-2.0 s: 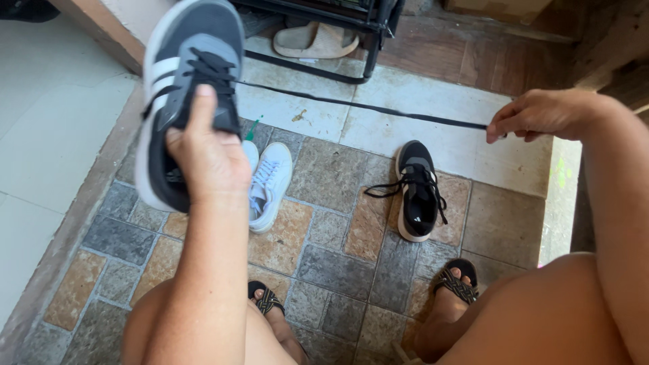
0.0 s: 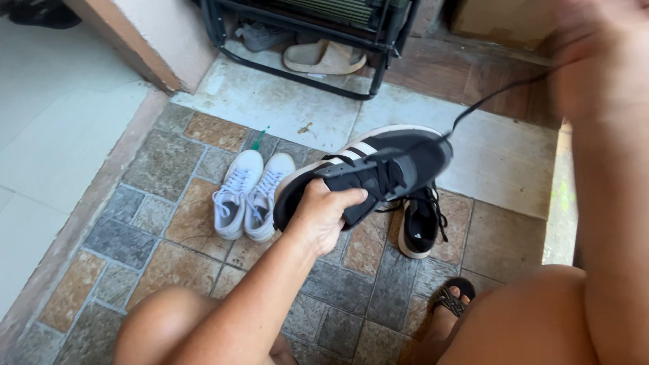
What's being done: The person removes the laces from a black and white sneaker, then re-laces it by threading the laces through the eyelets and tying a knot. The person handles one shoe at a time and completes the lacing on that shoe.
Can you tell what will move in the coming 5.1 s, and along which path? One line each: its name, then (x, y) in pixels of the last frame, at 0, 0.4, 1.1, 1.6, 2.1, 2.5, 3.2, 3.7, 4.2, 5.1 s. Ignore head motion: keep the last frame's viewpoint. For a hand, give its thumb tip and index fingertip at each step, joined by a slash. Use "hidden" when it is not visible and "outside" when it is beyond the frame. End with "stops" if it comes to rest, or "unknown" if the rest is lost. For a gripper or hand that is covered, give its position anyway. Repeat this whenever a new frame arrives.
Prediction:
black and white sneaker: (363, 177) (364, 173) (337, 166) (330, 159) (268, 129) (204, 120) (219, 127) (220, 129) (236, 140) (355, 173)
black shoelace: hidden (395, 170) (360, 157) (359, 153) (352, 115) (349, 95) (342, 153) (343, 137) (293, 95) (384, 164)
left hand: (363, 193)/(363, 174) (365, 194)/(366, 173) (361, 187)/(361, 174) (355, 179)/(354, 168) (297, 139)/(298, 138) (235, 120)/(227, 109) (247, 128)/(237, 113) (248, 131)/(240, 117) (264, 139)/(256, 127) (372, 192)/(371, 170)

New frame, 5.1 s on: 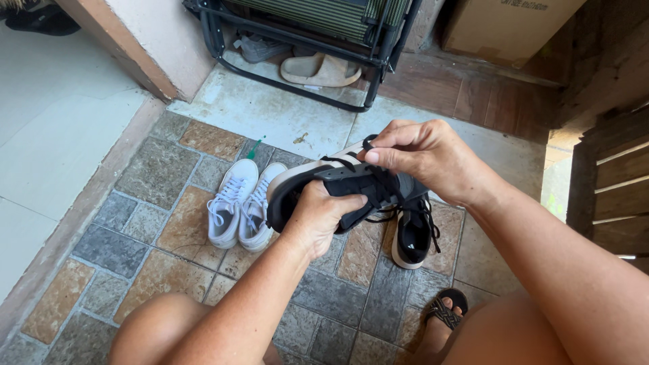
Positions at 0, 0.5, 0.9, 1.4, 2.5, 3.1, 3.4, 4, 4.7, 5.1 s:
black and white sneaker: (350, 182) (347, 181) (349, 181) (346, 179) (340, 173) (341, 175) (341, 173) (342, 166) (336, 163) (333, 163)
black shoelace: (379, 174) (372, 168) (372, 165) (368, 164) (364, 157) (365, 160) (363, 165) (369, 152) stops
left hand: (365, 201)/(365, 180) (366, 200)/(365, 179) (367, 202)/(366, 178) (367, 201)/(364, 177) (364, 197)/(361, 178) (366, 200)/(363, 184) (366, 198)/(365, 186) (364, 192)/(359, 175) (360, 188)/(354, 174) (359, 189)/(352, 178)
right hand: (369, 159)/(363, 155) (373, 174)/(363, 163) (375, 163)/(370, 155) (371, 164)/(369, 150) (366, 172)/(366, 159) (373, 182)/(367, 166) (371, 189)/(364, 171) (372, 169)/(369, 159) (373, 171)/(374, 161) (373, 173)/(372, 164)

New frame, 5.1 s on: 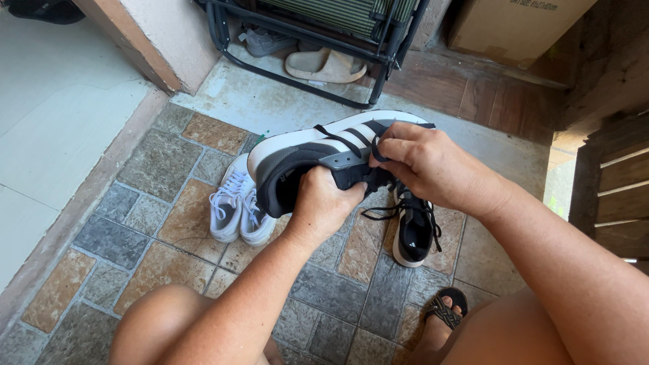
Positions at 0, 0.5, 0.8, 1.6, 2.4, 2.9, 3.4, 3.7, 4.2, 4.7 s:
black and white sneaker: (340, 159) (339, 157) (339, 156) (343, 153) (347, 161) (357, 158) (353, 179) (348, 174) (350, 175) (356, 170)
black shoelace: (373, 151) (369, 151) (364, 152) (354, 142) (362, 145) (371, 158) (371, 169) (349, 155) (349, 152) (352, 147)
left hand: (365, 186)/(358, 174) (365, 182)/(359, 170) (365, 181)/(357, 167) (346, 164)/(350, 151) (348, 164)/(352, 158) (348, 165)/(349, 154) (352, 172)/(356, 168) (344, 166)/(350, 165) (335, 164)/(346, 164) (331, 158)/(345, 158)
right hand: (380, 170)/(380, 160) (382, 169)/(373, 157) (389, 172)/(365, 159) (376, 168)/(370, 146) (398, 137)/(389, 131) (434, 103)/(415, 121) (392, 134)/(376, 104) (369, 200)/(351, 190) (367, 200)/(348, 194) (356, 208)/(329, 206)

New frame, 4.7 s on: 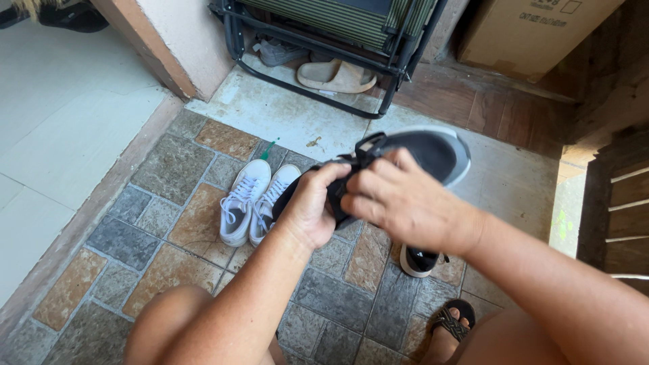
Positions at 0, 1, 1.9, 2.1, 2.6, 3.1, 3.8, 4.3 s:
black and white sneaker: (367, 177) (354, 161) (375, 191) (374, 184) (371, 182) (356, 169) (344, 143) (325, 100)
black shoelace: (365, 155) (370, 158) (387, 193) (388, 188) (392, 187) (380, 176) (355, 171) (354, 142)
left hand: (343, 165)/(357, 165) (346, 157)/(351, 151) (372, 185)/(373, 181) (373, 182)/(373, 177) (377, 176)/(374, 170) (349, 161)/(354, 163) (318, 140)/(328, 135) (299, 98)/(308, 90)
right hand: (368, 214)/(342, 211) (386, 176)/(390, 153) (416, 155)/(422, 118) (412, 149)/(422, 138) (417, 147)/(414, 138) (419, 194)/(403, 182) (365, 200)/(369, 206) (409, 204)/(408, 200)

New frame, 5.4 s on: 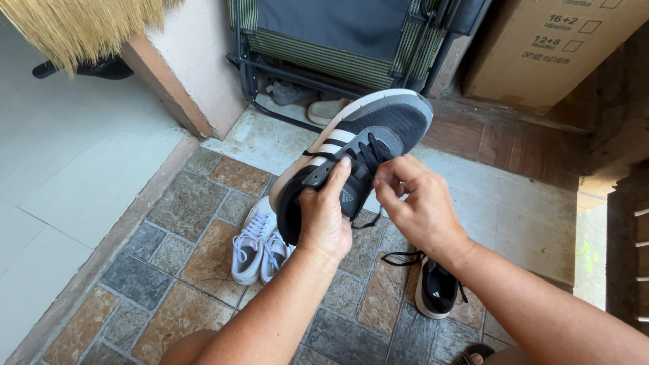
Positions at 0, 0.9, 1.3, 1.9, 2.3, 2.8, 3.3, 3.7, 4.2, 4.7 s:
black shoelace: (370, 162) (372, 164) (375, 162) (387, 165) (385, 161) (387, 161) (384, 162) (379, 167) (375, 176) (368, 173)
left hand: (343, 161)/(342, 151) (349, 171)/(345, 159) (354, 172)/(359, 169) (359, 170)/(368, 170) (355, 170)/(365, 169) (358, 169)/(368, 169) (362, 170)/(366, 167) (363, 170)/(359, 160) (360, 170)/(354, 161) (348, 164)/(339, 155)
right hand: (382, 186)/(380, 183) (379, 179)/(384, 178) (368, 185)/(378, 171) (394, 156)/(394, 162) (396, 155)/(396, 152) (392, 165)/(397, 168) (396, 165)/(390, 164) (380, 177)/(381, 172) (373, 186)/(376, 181) (374, 184)/(373, 181)

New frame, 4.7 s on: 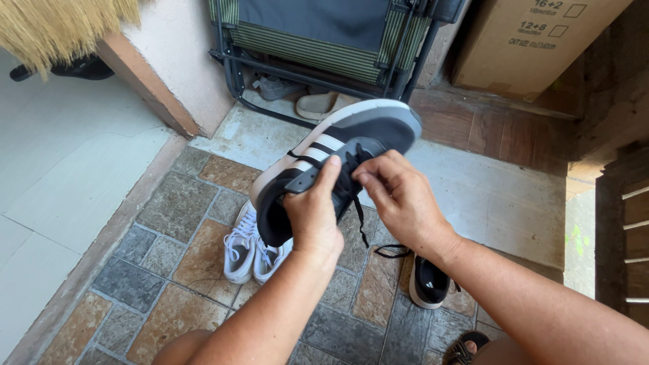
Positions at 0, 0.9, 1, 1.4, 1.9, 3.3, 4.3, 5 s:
black shoelace: (355, 168) (346, 173) (347, 173) (346, 172) (344, 173) (350, 171) (348, 172) (362, 181)
left hand: (334, 160)/(325, 151) (324, 159)/(320, 152) (324, 159)/(320, 152) (325, 160)/(320, 153) (321, 158)/(316, 152) (325, 159)/(321, 151) (325, 162)/(320, 154) (340, 168)/(335, 161)
right hand: (361, 180)/(361, 176) (357, 198)/(358, 192) (359, 196)/(361, 189) (349, 198)/(349, 188) (363, 195)/(365, 192) (362, 187)/(364, 185) (354, 184)/(358, 182) (367, 190)/(369, 195)

